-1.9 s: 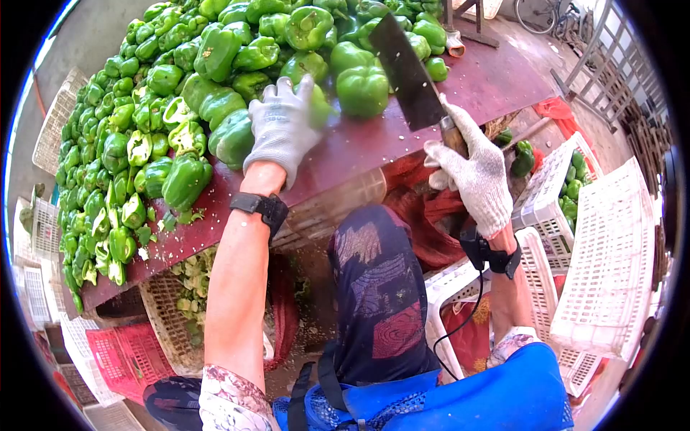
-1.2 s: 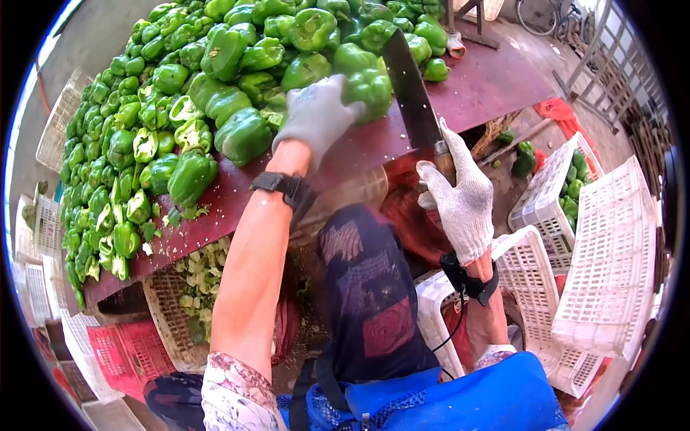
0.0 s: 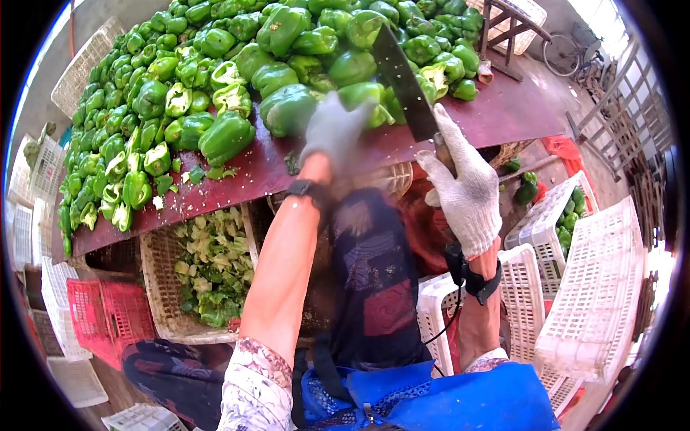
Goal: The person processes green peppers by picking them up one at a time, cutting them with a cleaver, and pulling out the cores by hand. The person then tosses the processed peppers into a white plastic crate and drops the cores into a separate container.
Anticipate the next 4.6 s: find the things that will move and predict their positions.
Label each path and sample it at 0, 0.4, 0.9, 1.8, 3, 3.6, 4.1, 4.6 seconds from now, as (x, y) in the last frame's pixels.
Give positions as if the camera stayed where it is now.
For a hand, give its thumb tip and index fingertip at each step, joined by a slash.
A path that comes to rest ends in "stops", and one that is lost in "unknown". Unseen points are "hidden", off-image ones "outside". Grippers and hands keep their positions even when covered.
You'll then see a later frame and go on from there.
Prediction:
cleaver: (405, 84) (391, 92) (360, 88) (351, 86) (370, 88) (363, 115) (476, 85) (472, 96)
dark green bell pepper: (288, 109) (288, 109) (288, 109) (303, 103) (303, 135) (304, 137) (323, 132) (323, 132)
bright green bell pepper: (364, 102) (366, 103) (354, 107) (345, 100) (348, 114) (352, 113) (363, 109) (363, 109)
left hand: (368, 106)/(335, 95) (373, 115)/(346, 91) (273, 171)/(273, 162) (316, 122)/(295, 89) (309, 154)/(284, 117) (312, 154)/(287, 118) (334, 143)/(304, 111) (333, 143)/(305, 111)
right hand: (429, 159)/(443, 111) (420, 159)/(428, 112) (387, 140)/(383, 97) (371, 125)/(362, 81) (397, 148)/(402, 95) (388, 165)/(386, 127) (478, 134)/(487, 107) (480, 138)/(485, 114)

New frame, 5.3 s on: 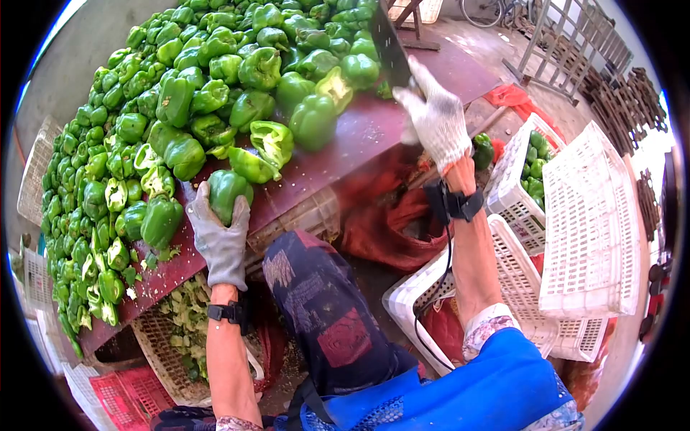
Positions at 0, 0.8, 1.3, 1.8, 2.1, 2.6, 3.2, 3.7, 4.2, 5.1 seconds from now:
cleaver: (390, 45) (401, 85) (366, 72) (394, 78) (390, 74) (409, 63) (395, 63) (344, 82) (336, 102) (374, 81)
green pepper half: (335, 88) (335, 88) (335, 88) (335, 88) (335, 88) (335, 88) (335, 88) (333, 94) (375, 80) (375, 80)
small green pepper: (392, 81) (420, 80) (429, 91) stops
green bell pepper: (364, 50) (364, 50) (364, 50) (377, 55) (372, 55) (379, 59) (378, 61) (369, 59) (369, 59) hidden
green bell pepper: (318, 64) (318, 64) (318, 64) (318, 64) (318, 64) (318, 64) (318, 64) (318, 64) (318, 64) (339, 64)
right hand: (401, 91)/(411, 58) (405, 106)/(410, 84) (373, 97)/(378, 79) (406, 102)/(410, 85) (390, 97)/(399, 83) (409, 90)/(417, 69) (394, 76)/(398, 61) (365, 113)/(370, 85) (358, 127)/(356, 103) (382, 103)/(391, 81)

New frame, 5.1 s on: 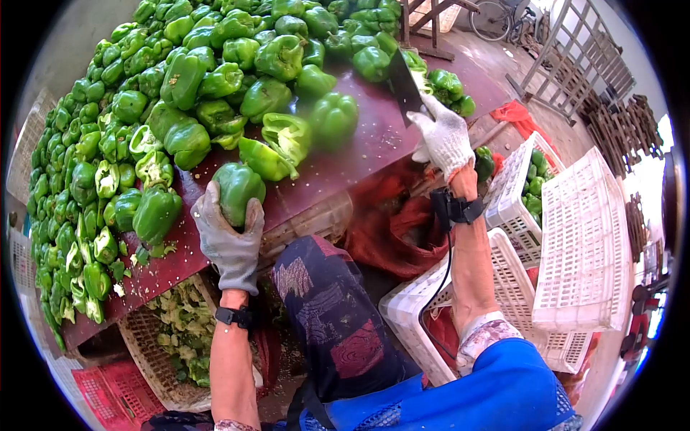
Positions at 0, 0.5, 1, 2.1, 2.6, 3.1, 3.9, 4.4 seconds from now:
cleaver: (404, 86) (382, 57) (370, 57) (344, 114) (369, 116) (345, 34) (368, 91) (319, 38)
round green bell pepper: (333, 120) (333, 120) (333, 120) (329, 124) (351, 112) (347, 109) (342, 92) hidden
right hand: (411, 110)/(420, 89) (386, 79)/(390, 70) (374, 72)/(378, 67) (375, 157)/(370, 122) (395, 168)/(397, 131) (362, 85)/(369, 47) (377, 125)/(386, 101) (341, 81)/(345, 41)

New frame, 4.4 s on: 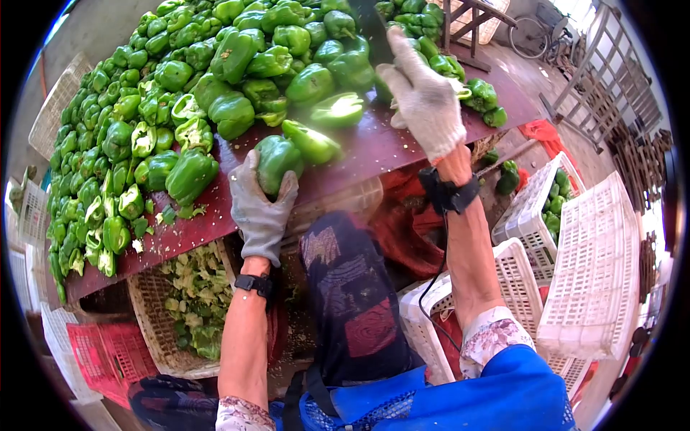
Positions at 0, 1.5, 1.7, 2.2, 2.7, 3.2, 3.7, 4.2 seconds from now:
cleaver: (372, 32) (276, 162) (329, 124) (330, 81) (362, 109) (326, 26) (334, 89) (254, 119)
dark green bell pepper: (278, 163) (226, 190) (228, 183) (230, 183) (230, 183) (231, 184) (229, 186) (207, 197)
bright green bell pepper: (326, 125) (317, 131) (353, 111) (390, 102) (394, 106) hidden hidden hidden
green bell pepper: (309, 85) (309, 85) (309, 85) (309, 85) (328, 86) (308, 90) (311, 104) (319, 101)
left hand: (291, 175)/(253, 151) (240, 196)/(202, 186) (241, 188)/(204, 178) (248, 191)/(206, 177) (248, 192)/(207, 177) (249, 192)/(207, 177) (250, 195)/(208, 177) (225, 207)/(185, 191)
right hand: (388, 73)/(394, 38) (327, 214)/(313, 169) (356, 161)/(353, 122) (347, 122)/(354, 90) (379, 153)/(388, 114) (336, 77)/(348, 46) (345, 111)/(347, 84) (280, 163)/(281, 126)

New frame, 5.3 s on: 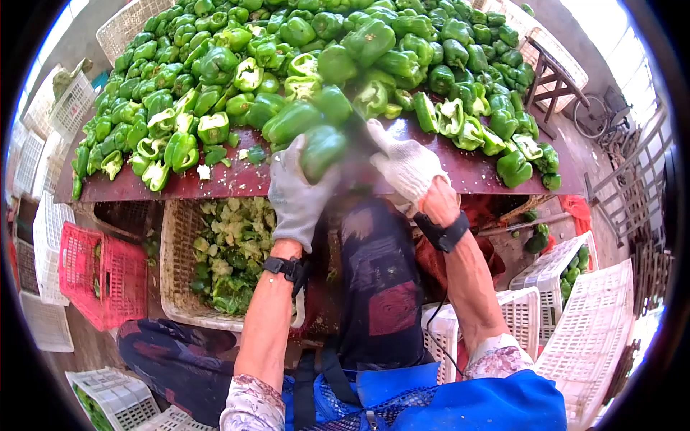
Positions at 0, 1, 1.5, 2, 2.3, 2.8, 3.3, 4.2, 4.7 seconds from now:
cleaver: (358, 135) (441, 136) (399, 127) (410, 123) (435, 98) (410, 141) (403, 139) (269, 284) (220, 288)
dark green bell pepper: (321, 152) (293, 148) (344, 143) (363, 140) (364, 137) (366, 138) (360, 164) (287, 161) (233, 177)
green bell pepper: (332, 105) (312, 108) stops
left hand: (337, 170)/(300, 136) (306, 163)/(272, 134) (360, 163)/(330, 135) (359, 158)/(334, 127) (353, 146)/(335, 119) (366, 125)/(348, 109) (360, 185)/(343, 136) (286, 248)/(263, 208) (242, 265)/(216, 235)
right hand: (380, 160)/(378, 127) (445, 162)/(457, 139) (416, 184)/(424, 148) (428, 185)/(437, 142) (444, 154)/(454, 104) (416, 186)/(427, 153) (409, 186)/(416, 159) (379, 244)/(339, 214) (324, 242)/(270, 218)

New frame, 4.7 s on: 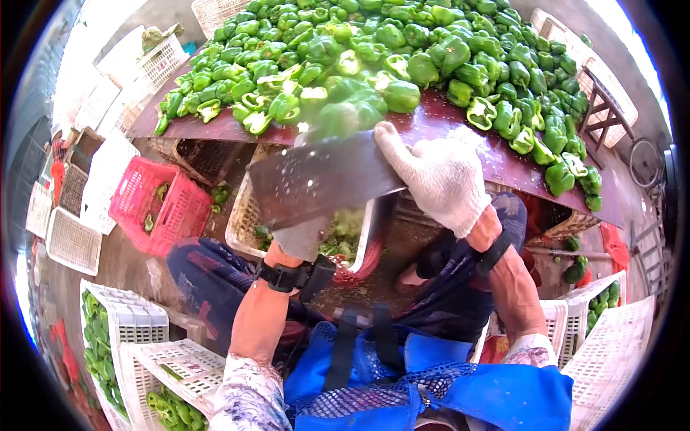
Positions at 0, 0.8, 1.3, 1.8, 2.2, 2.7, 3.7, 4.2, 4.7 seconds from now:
cleaver: (326, 178) (305, 217) (296, 225) (363, 97) (484, 97) (432, 122) (479, 124) (462, 129) (474, 138)
dark green bell pepper: (347, 116) (295, 160) (305, 165) (318, 173) (418, 123) (452, 115) (445, 128) (442, 130) (442, 124)
left hand: (333, 187)/(322, 154) (319, 191)/(285, 147) (301, 199)/(289, 175) (320, 191)/(307, 163) (422, 115)/(409, 114) (441, 156)/(433, 128) (441, 117)/(425, 139) (438, 117)/(424, 134) (440, 116)/(425, 131)
right hand: (411, 159)/(382, 130) (371, 177)/(344, 160) (372, 193)/(339, 169) (418, 130)/(408, 111) (479, 142)/(487, 121) (489, 169)/(477, 138) (486, 161)/(494, 131) (473, 150)/(468, 128) (480, 162)/(485, 138)

